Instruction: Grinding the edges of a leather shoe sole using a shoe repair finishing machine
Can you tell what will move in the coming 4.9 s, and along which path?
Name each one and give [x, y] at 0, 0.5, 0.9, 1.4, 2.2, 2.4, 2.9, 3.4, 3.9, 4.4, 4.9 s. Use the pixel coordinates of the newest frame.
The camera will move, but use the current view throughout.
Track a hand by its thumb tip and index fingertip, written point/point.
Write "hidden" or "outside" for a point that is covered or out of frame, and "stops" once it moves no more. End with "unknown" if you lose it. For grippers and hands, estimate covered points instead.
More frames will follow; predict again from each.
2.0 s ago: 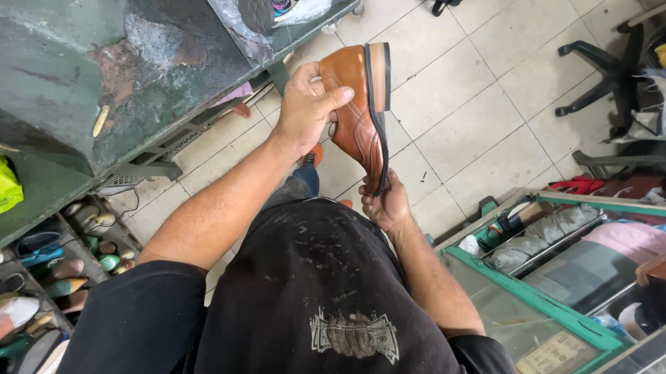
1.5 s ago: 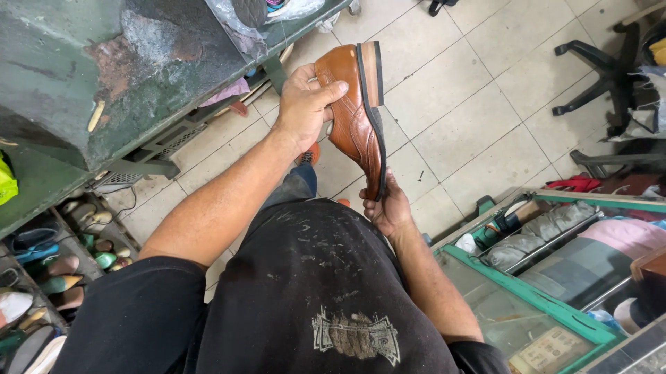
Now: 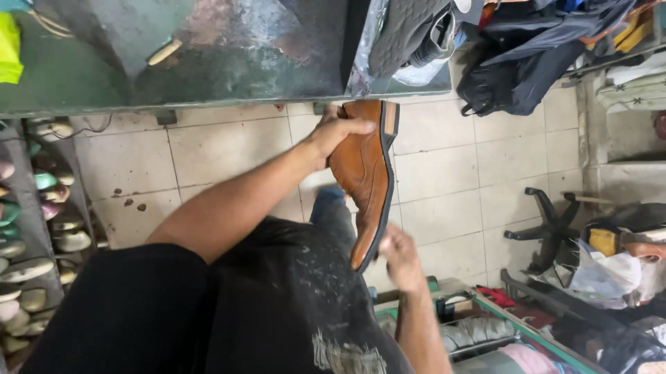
brown leather dress shoe: [366, 175] [441, 94] [393, 88] [327, 29] outside outside outside outside outside outside [326, 7]
left hand: [381, 128]/[357, 116] [453, 34]/[432, 43] [395, 21]/[366, 33] outside outside outside outside outside outside outside outside
right hand: [385, 238]/[369, 240] [460, 61]/[461, 53] [405, 41]/[404, 36] outside outside outside outside outside outside outside [348, 5]/[357, 0]

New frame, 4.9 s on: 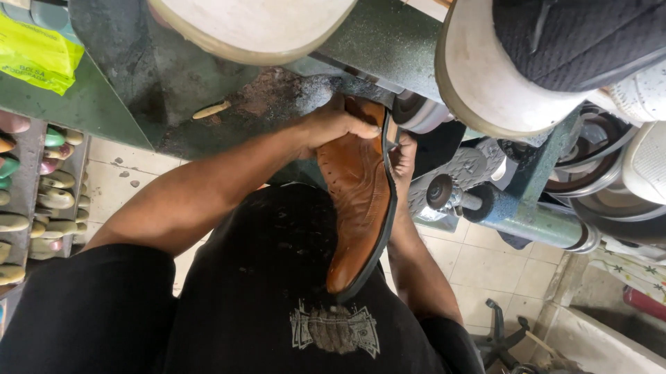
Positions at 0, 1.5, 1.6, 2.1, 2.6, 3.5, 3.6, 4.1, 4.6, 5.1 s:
brown leather dress shoe: [361, 192] [378, 177] [376, 171] [365, 187] [375, 184] [369, 167] [362, 172] [369, 185] [375, 178] [369, 166]
left hand: [389, 131]/[376, 119] [390, 119]/[380, 111] [393, 112]/[380, 106] [383, 127]/[371, 112] [392, 124]/[390, 114] [389, 109]/[376, 103] [390, 116]/[375, 103] [392, 123]/[379, 109] [395, 122]/[384, 111] [385, 104]/[365, 102]
right hand: [385, 177]/[395, 175] [386, 170]/[396, 165] [386, 170]/[396, 165] [384, 173]/[394, 167] [387, 173]/[397, 165] [384, 170]/[394, 160] [384, 170]/[394, 160] [385, 173]/[395, 162] [383, 165]/[394, 153] [371, 134]/[383, 118]

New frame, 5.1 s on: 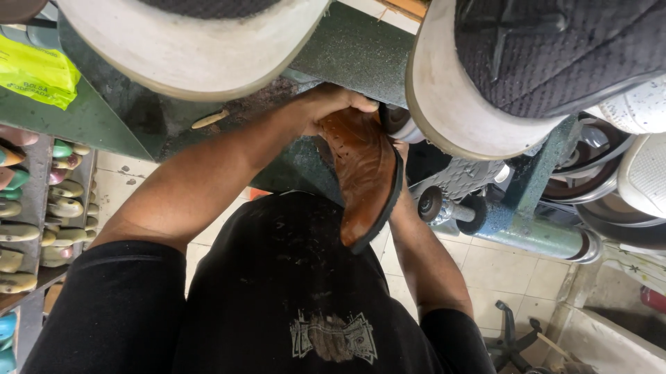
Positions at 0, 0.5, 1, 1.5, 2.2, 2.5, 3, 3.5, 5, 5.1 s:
brown leather dress shoe: [364, 171] [349, 194] [367, 183] [362, 186] [373, 189] [373, 179] [321, 236] [382, 295] [612, 331] [626, 346]
left hand: [377, 108]/[359, 106] [374, 123]/[355, 109] [382, 122]/[375, 113] [387, 121]/[382, 109] [395, 135]/[386, 125] [396, 122]/[375, 113] [346, 194]/[335, 157] [424, 266]/[410, 230] [641, 308]/[635, 278] [658, 335]/[662, 301]
right hand: [366, 139]/[377, 122] [376, 154]/[387, 145] [379, 150]/[390, 146] [393, 163]/[398, 163] [392, 144]/[394, 149] [394, 145]/[394, 154] [353, 201]/[372, 186] [418, 262]/[429, 253] [646, 315]/[659, 289] [658, 339]/outside

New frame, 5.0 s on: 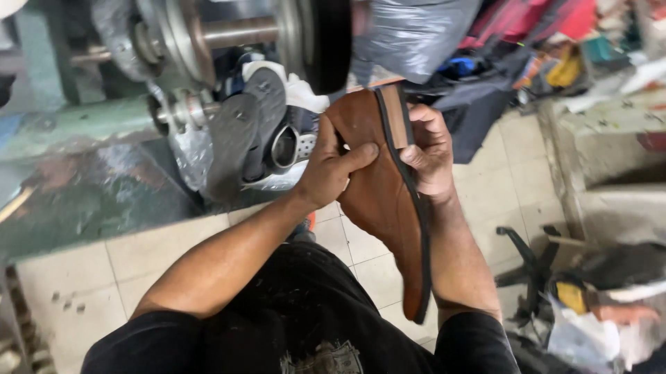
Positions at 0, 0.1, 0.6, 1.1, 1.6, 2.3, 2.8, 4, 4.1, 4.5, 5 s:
brown leather dress shoe: [383, 189] [386, 195] [331, 312] outside outside outside outside outside outside outside [14, 298]
left hand: [374, 146]/[354, 119] [386, 162]/[368, 125] [341, 297]/[345, 250] outside/[297, 365] outside outside outside outside outside outside outside/[17, 230]
right hand: [401, 151]/[409, 117] [410, 168]/[424, 135] [327, 349]/[342, 302] outside outside outside outside outside outside outside [27, 271]/[35, 229]

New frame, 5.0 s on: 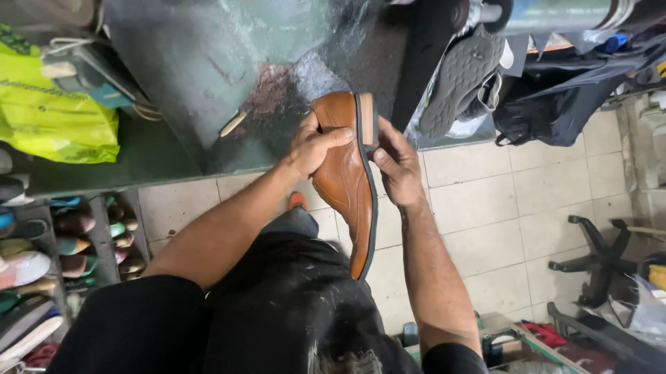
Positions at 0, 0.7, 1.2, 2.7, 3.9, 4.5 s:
brown leather dress shoe: [349, 175] [381, 87] [385, 90] [387, 96] [382, 80] [389, 91]
left hand: [360, 133]/[349, 119] [387, 38]/[374, 41] [383, 38]/[366, 39] [382, 53]/[372, 50] [380, 13]/[367, 28] [387, 34]/[376, 43]
right hand: [378, 148]/[381, 116] [406, 43]/[398, 22] [402, 37]/[392, 23] [405, 53]/[401, 31] [383, 34]/[376, 32] [394, 45]/[395, 25]

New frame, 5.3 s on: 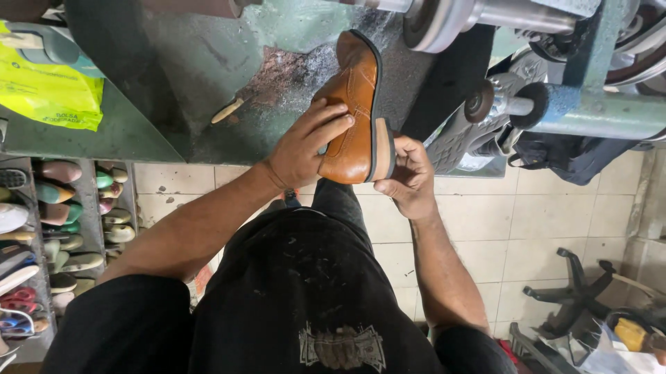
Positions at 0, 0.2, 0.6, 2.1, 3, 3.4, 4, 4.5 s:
brown leather dress shoe: [356, 114] [359, 111] [375, 80] [376, 66] [383, 74] [374, 68] [381, 79] [378, 72]
left hand: [356, 164]/[352, 118] [371, 155]/[365, 103] [378, 99]/[377, 63] [377, 81]/[379, 40] [380, 88]/[386, 50] [373, 81]/[375, 44] [381, 89]/[388, 45] [376, 91]/[377, 51]
right hand: [377, 181]/[393, 140] [380, 167]/[395, 126] [392, 124]/[408, 82] [398, 100]/[415, 64] [401, 117]/[428, 76] [395, 100]/[412, 64] [405, 126]/[428, 84] [400, 100]/[416, 66]

